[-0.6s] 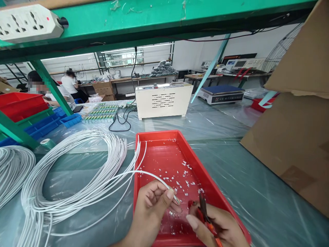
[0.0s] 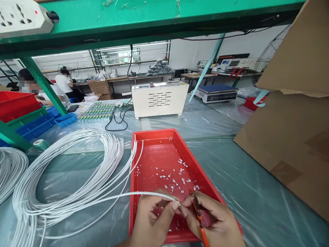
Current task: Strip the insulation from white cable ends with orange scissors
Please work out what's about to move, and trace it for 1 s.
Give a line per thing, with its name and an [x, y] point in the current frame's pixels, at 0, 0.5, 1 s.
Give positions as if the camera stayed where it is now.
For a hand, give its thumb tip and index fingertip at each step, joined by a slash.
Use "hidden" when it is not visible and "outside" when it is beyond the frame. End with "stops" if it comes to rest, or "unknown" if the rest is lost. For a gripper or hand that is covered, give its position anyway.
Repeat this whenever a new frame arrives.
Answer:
white cable: [135, 193] [135, 204] [134, 189]
right hand: [184, 209]/[185, 214] [191, 215]/[188, 220] [192, 213]/[190, 219]

